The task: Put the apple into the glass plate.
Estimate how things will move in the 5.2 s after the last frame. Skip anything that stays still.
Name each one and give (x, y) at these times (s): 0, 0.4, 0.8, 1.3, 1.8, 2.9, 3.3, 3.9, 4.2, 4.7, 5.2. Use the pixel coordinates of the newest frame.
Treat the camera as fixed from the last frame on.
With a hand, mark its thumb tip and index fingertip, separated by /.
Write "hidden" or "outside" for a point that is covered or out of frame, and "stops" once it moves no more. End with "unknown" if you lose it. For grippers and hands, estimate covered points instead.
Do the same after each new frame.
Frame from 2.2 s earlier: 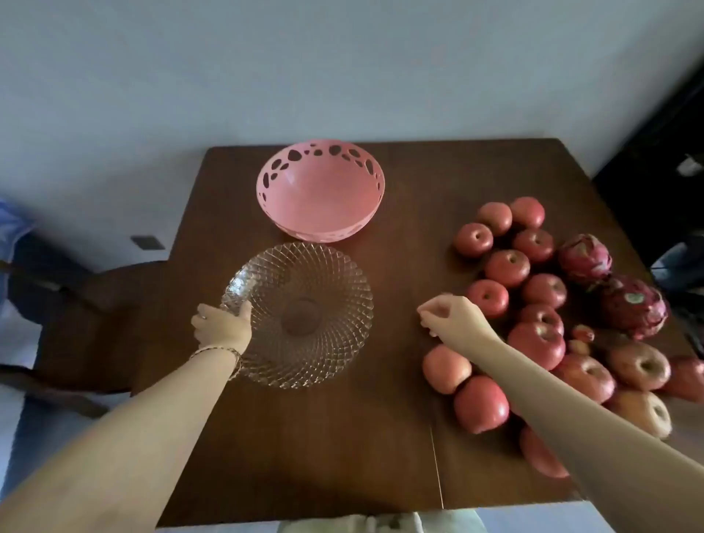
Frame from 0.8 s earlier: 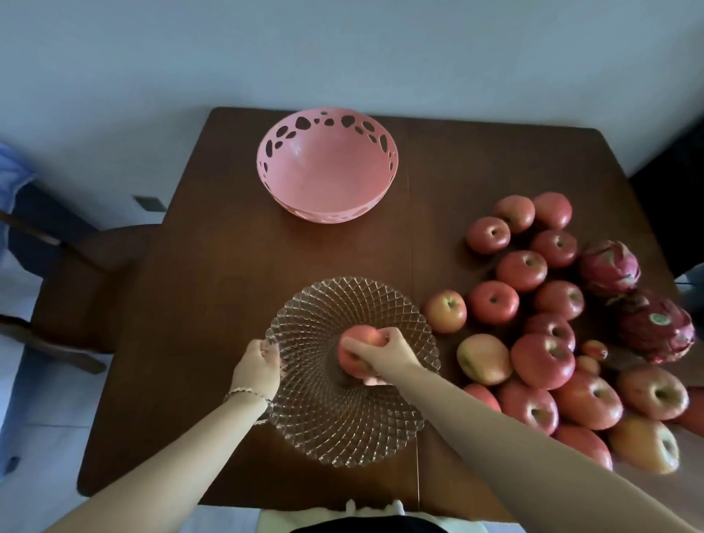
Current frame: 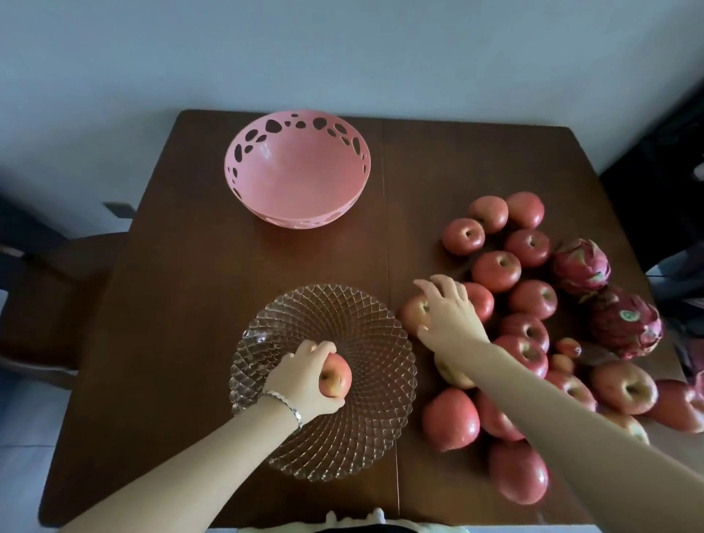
red-orange apple: (419, 314) (424, 290) (371, 337) (278, 347) (297, 347) (292, 341) (294, 346) stops
red apple: (476, 302) (476, 302) (476, 302) (457, 289) (376, 346) (343, 334) (346, 335) (345, 329) stops
yellow-green apple: (453, 370) (453, 370) (453, 370) (453, 370) (453, 370) (453, 370) (453, 370) (448, 365) (445, 362) (447, 361) (472, 343)
left hand: (345, 397)/(335, 344) (375, 310)/(348, 275) (391, 303)/(373, 298) (305, 328)/(287, 319) (285, 406)/(303, 349) (347, 401)/(309, 317) (348, 415)/(316, 330) (355, 405)/(328, 323) (354, 409)/(324, 323) (372, 403)/(343, 312) (458, 369)/(448, 321)
right hand: (423, 325)/(415, 280) (401, 308)/(422, 263) (450, 336)/(425, 268) (448, 313)/(448, 262) (391, 335)/(352, 318) (350, 318)/(368, 312) (351, 333)/(363, 338) (419, 351)/(419, 321) (437, 371)/(448, 337) (428, 355)/(436, 324) (446, 342)/(448, 313)

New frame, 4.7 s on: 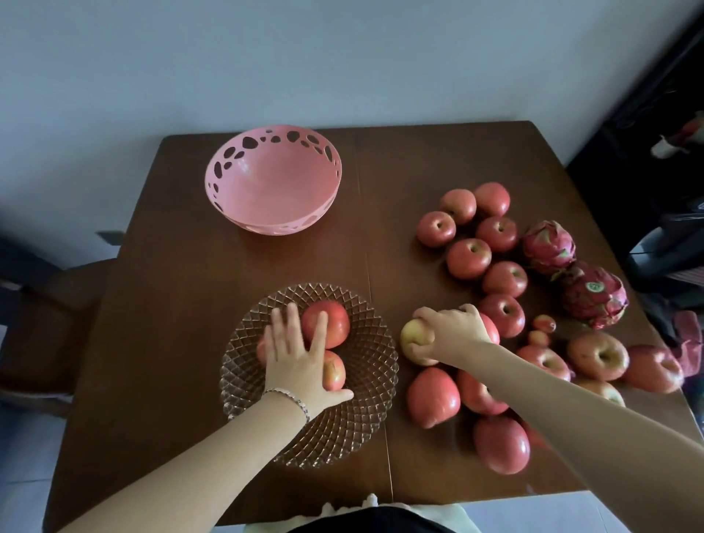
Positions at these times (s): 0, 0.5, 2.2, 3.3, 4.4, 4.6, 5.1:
yellow-green apple: (420, 341) (438, 324) (314, 426) (313, 396) (353, 361) (354, 351) (353, 360)
red apple: (485, 330) (485, 330) (358, 358) (341, 361) (338, 310) stops
left hand: (355, 389)/(322, 306) (436, 351)/(425, 308) (331, 433)/(328, 389) (336, 385)/(321, 369) unknown
right hand: (408, 341)/(415, 312) (423, 326)/(425, 300) (362, 392)/(358, 326) (339, 395)/(332, 315) (332, 386)/(361, 321) (330, 368)/(367, 318) (340, 384)/(355, 328)

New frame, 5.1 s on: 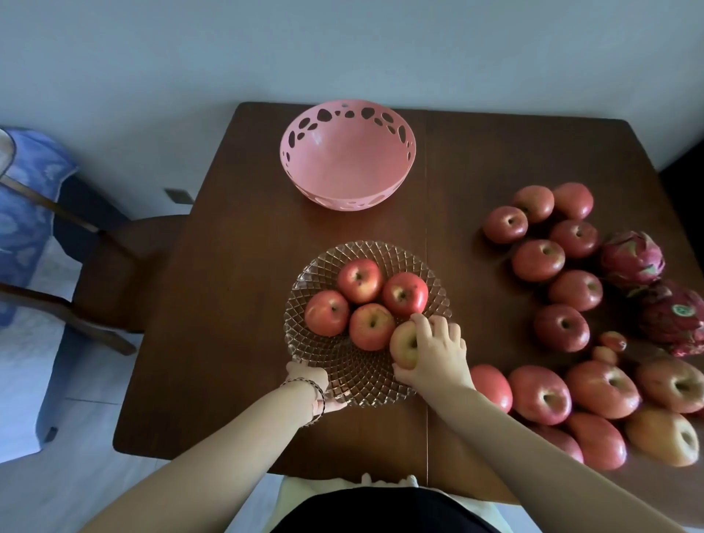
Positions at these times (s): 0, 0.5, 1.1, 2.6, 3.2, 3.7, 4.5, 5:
yellow-green apple: (409, 344) (407, 332) (408, 333) (413, 324) stops
red apple: (489, 388) (489, 388) (489, 388) (427, 357) (345, 360) (341, 356) (337, 363) (337, 363)
red apple: (539, 395) (539, 395) (539, 395) (539, 395) (492, 351) (381, 377) (384, 371) (384, 364)
right hand: (391, 365)/(412, 313) (390, 349)/(416, 302) (405, 361)/(414, 305) (497, 398)/(502, 323) (467, 376)/(486, 319) (384, 401)/(366, 341) (371, 438)/(389, 353) (381, 435)/(392, 356)

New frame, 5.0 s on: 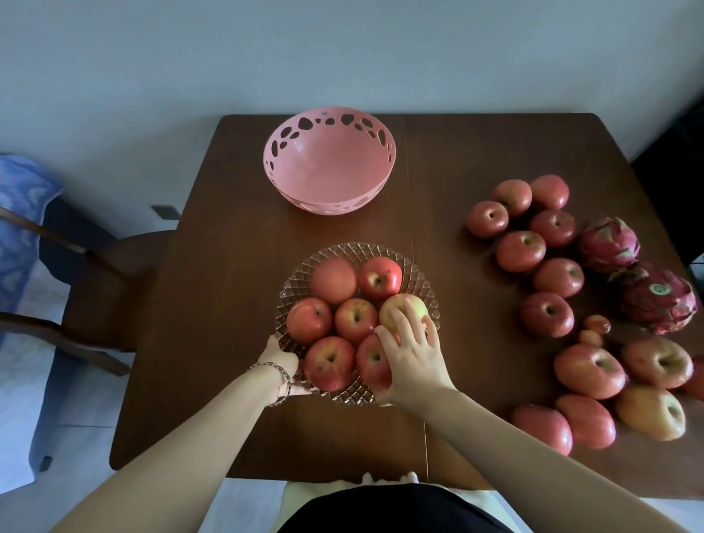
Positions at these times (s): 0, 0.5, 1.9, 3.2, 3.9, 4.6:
dark red apple: (546, 314) (546, 314) (533, 307) (339, 296) (324, 313) (333, 317)
red apple: (558, 278) (558, 278) (558, 278) (522, 291) (353, 282) (358, 281)
right hand: (378, 431)/(385, 353) (357, 369)/(387, 299) (514, 321)/(531, 294) (498, 313)/(516, 273) (348, 314)/(340, 251) (360, 307)/(356, 246)

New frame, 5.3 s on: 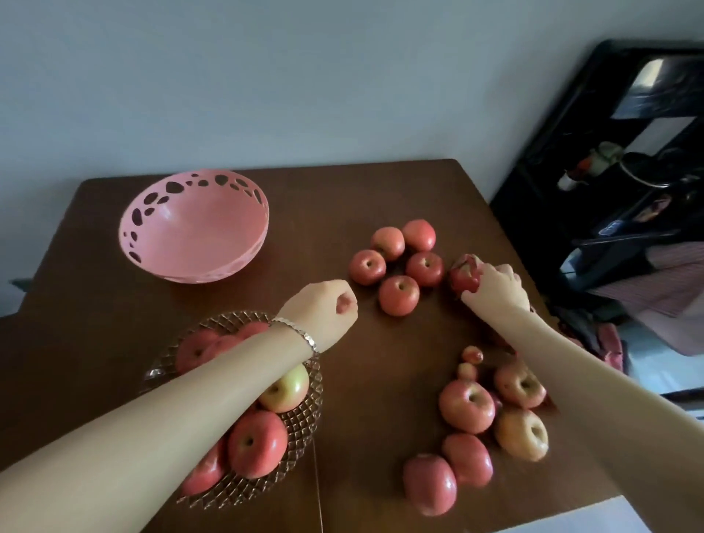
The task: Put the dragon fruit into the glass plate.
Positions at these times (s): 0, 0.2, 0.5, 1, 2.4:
pink dragon fruit: (469, 276) (472, 278) (464, 273) (457, 269) (260, 385)
left hand: (350, 303)/(354, 309) (358, 303)/(360, 312) (343, 299)/(346, 309) (301, 316)/(309, 313) (216, 366)/(219, 332)
right hand: (463, 296)/(477, 272) (468, 302)/(495, 270) (445, 289)/(479, 260) (431, 273)/(467, 246) (221, 389)/(280, 363)

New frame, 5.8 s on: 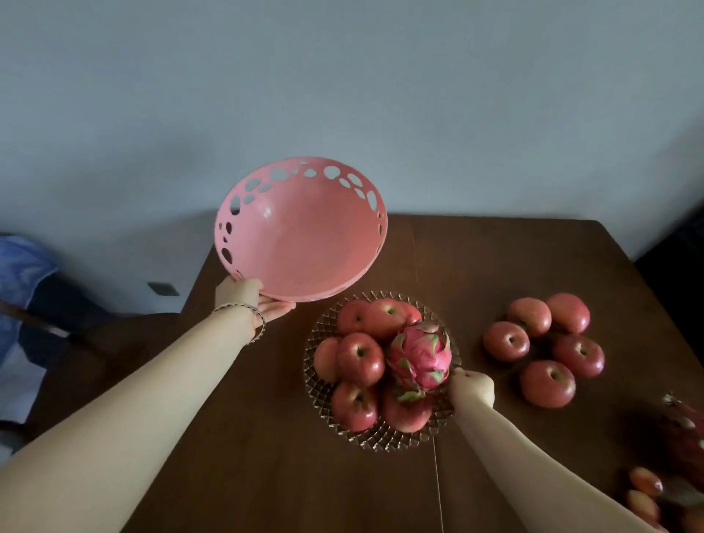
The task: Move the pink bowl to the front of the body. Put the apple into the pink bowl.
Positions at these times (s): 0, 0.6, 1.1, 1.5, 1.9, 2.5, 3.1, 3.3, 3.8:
glass plate: (382, 371) (383, 315) stops
pink bowl: (300, 229) (283, 240) (389, 478) (411, 513) (408, 506) (410, 515) stops
pinkish-red apple: outside outside outside outside outside outside outside outside (435, 524)
left hand: (263, 292)/(268, 287) (238, 308)/(245, 299) (281, 452)/(292, 445) (319, 496)/(336, 486) (332, 509)/(321, 448) outside outside/(424, 482) outside/(428, 484) outside/(426, 457)
right hand: (455, 373)/(446, 370) (439, 339)/(438, 340) (517, 370)/(496, 372) (517, 448)/(490, 466) outside outside outside/(522, 514) outside/(539, 523) outside/(648, 505)

